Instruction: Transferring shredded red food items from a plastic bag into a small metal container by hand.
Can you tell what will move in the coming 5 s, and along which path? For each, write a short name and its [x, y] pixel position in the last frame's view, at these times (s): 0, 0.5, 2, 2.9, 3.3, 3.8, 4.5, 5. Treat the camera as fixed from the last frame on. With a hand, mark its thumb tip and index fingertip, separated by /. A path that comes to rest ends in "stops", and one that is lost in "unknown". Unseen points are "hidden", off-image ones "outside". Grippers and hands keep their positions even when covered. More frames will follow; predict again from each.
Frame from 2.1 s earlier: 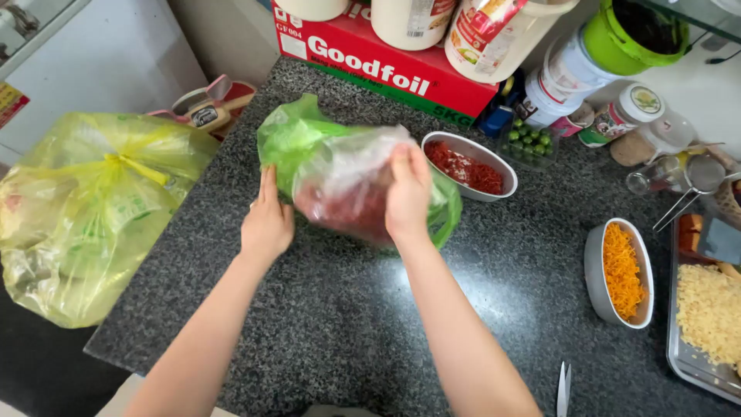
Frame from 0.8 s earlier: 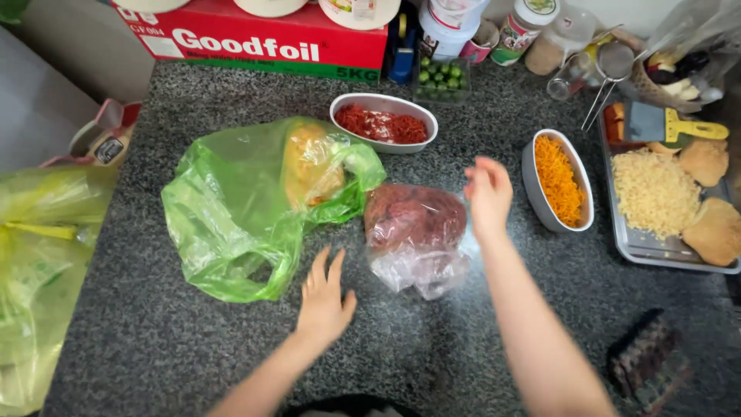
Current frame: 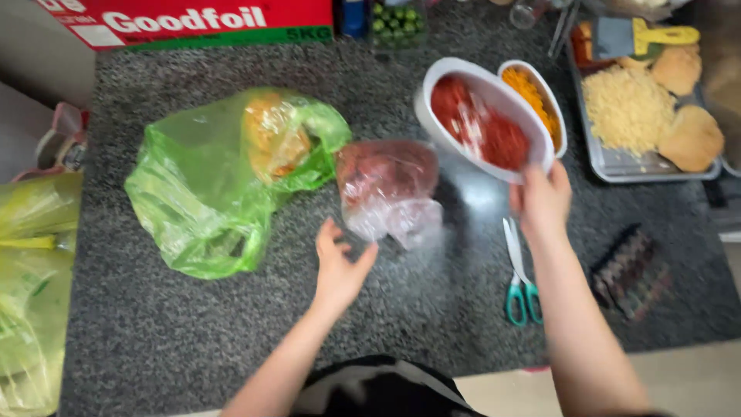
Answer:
clear plastic bag of red shredded food: [388, 191] [396, 202] [410, 226] [420, 266] [412, 268] [408, 269] [415, 306] [417, 258]
oval metal tin of red shredded food: [484, 122] [439, 316] [417, 326] [417, 326] [417, 326] [417, 326] [417, 326] [427, 325]
left hand: [374, 248]/[330, 222] [374, 219]/[357, 212] [328, 218]/[343, 222] [406, 279]/[386, 260] [372, 247]/[379, 260] [353, 263]/[341, 262] [338, 300]/[354, 293] [374, 296]/[376, 291]
right hand: [530, 168]/[534, 158] [500, 329]/[504, 311] [461, 203]/[472, 226] [453, 271]/[467, 251] [454, 240]/[447, 256] [470, 251]/[466, 243] [479, 292]/[465, 289] [482, 290]/[476, 290]

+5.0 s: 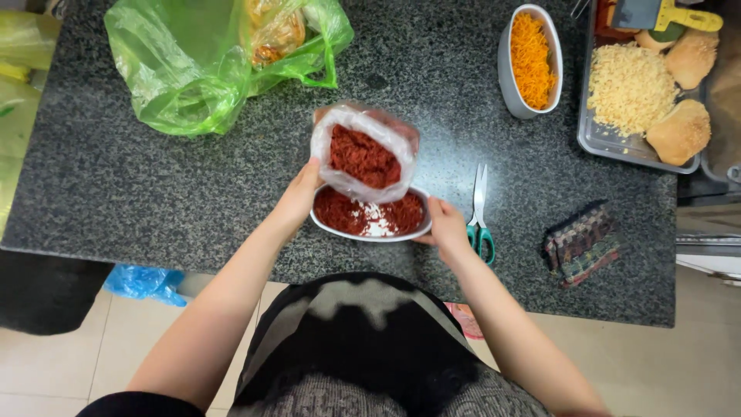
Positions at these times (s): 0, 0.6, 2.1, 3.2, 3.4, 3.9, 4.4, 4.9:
oval metal tin of red shredded food: [370, 214] [373, 182] stops
small piece of red shredded food: hidden hidden [370, 167] [378, 175] [379, 180] [377, 180] [378, 176] [365, 182]
left hand: [319, 155]/[327, 162] [332, 121]/[334, 121] [369, 170]/[368, 164] [372, 179]/[377, 172] [374, 181]/[375, 179] [373, 184]/[371, 183] [373, 189]/[374, 183] [361, 191]/[362, 188]
right hand: [432, 196]/[428, 201] [443, 184]/[441, 179] [374, 183]/[376, 168] [390, 178]/[387, 175] [387, 190]/[388, 183] [381, 192]/[378, 182] [383, 178]/[378, 174] [398, 185]/[399, 184]

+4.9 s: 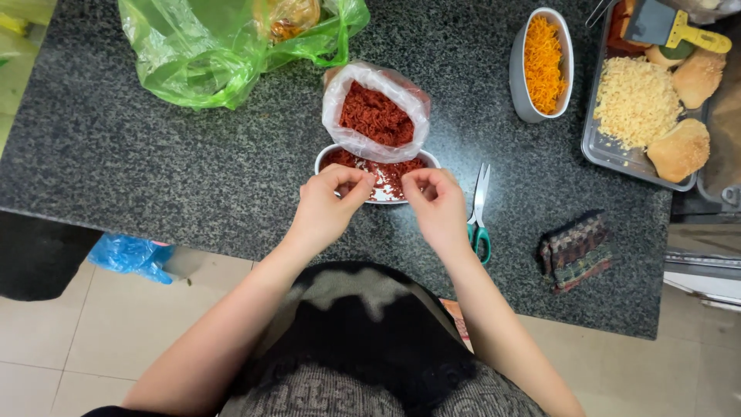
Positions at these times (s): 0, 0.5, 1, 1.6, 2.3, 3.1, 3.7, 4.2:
small piece of red shredded food: [373, 176] [375, 186] [372, 188] [371, 190] [382, 188] [378, 186] [348, 165] [359, 168]
left hand: [369, 184]/[369, 182] [372, 192]/[365, 191] [362, 192]/[354, 194] [361, 194]/[355, 195] [379, 201]/[374, 196] [372, 186]/[370, 188] [342, 174]/[343, 167] [356, 174]/[351, 171]
right hand: [405, 183]/[406, 181] [394, 184]/[397, 179] [377, 190]/[377, 183] [375, 196]/[373, 186] [396, 178]/[392, 170] [383, 191]/[379, 185] [437, 174]/[435, 169] [400, 176]/[398, 170]

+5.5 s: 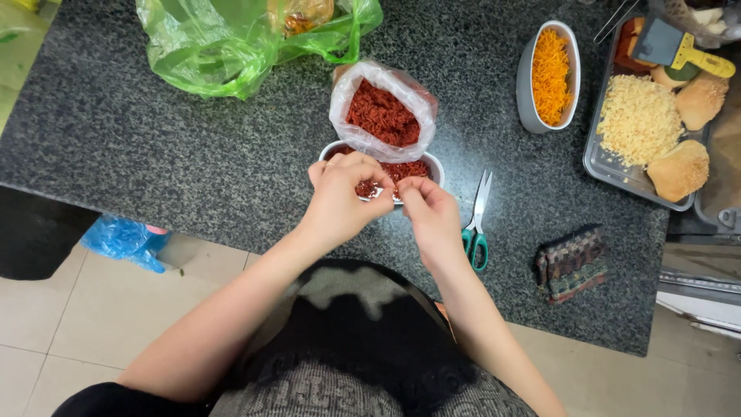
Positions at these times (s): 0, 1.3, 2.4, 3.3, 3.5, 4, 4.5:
small piece of red shredded food: hidden hidden hidden [385, 171] [355, 158] [387, 171] [370, 199]
left hand: [395, 194]/[390, 193] [322, 190]/[329, 183] [379, 145]/[377, 120] [384, 161]/[384, 167] [349, 148]/[352, 151] [383, 173]/[382, 166] [368, 202]/[364, 202]
right hand: [403, 185]/[394, 184] [368, 120]/[371, 109] [391, 127]/[392, 125] [386, 184]/[385, 186] [390, 190]/[387, 193] [394, 179]/[391, 179] [373, 206]/[372, 202]

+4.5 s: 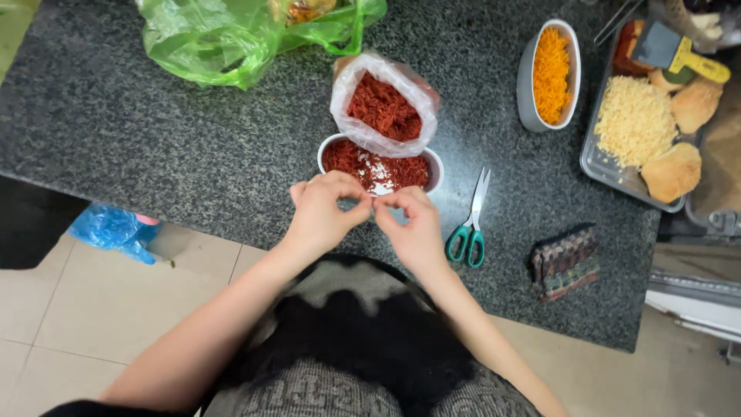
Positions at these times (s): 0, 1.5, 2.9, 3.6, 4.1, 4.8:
small piece of red shredded food: [373, 202] [357, 172] hidden hidden hidden hidden
small piece of red shredded food: hidden hidden [385, 164] [379, 167] [375, 169] [405, 165]
left hand: [371, 204]/[367, 204] [352, 170]/[346, 173] [383, 172]/[382, 166] [369, 174]/[365, 166] [371, 177]/[368, 169] [388, 118]/[381, 128]
right hand: [376, 208]/[375, 204] [401, 178]/[401, 181] [396, 175]/[395, 167] [398, 174]/[395, 168] [388, 177]/[385, 169] [407, 172]/[407, 165]

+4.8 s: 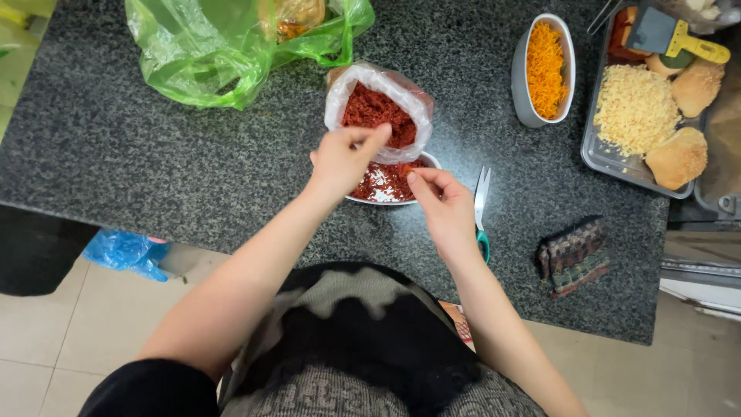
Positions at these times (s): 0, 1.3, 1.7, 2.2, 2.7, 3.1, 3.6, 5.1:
small piece of red shredded food: [408, 171] [385, 175] [375, 173] [384, 180] [391, 183] [379, 179] [386, 180] [389, 186]
left hand: [387, 127]/[382, 136] [380, 176]/[382, 174] [370, 174]/[373, 173] [378, 180]/[379, 178] [385, 187]/[383, 189] [375, 188]/[372, 185] [382, 186]/[382, 183] [385, 187]/[379, 190]
right hand: [410, 178]/[409, 172] [390, 182]/[390, 174] [412, 184]/[410, 174] [388, 184]/[388, 177] [402, 184]/[402, 182] [410, 186]/[406, 180] [386, 188]/[388, 181] [391, 188]/[391, 184]

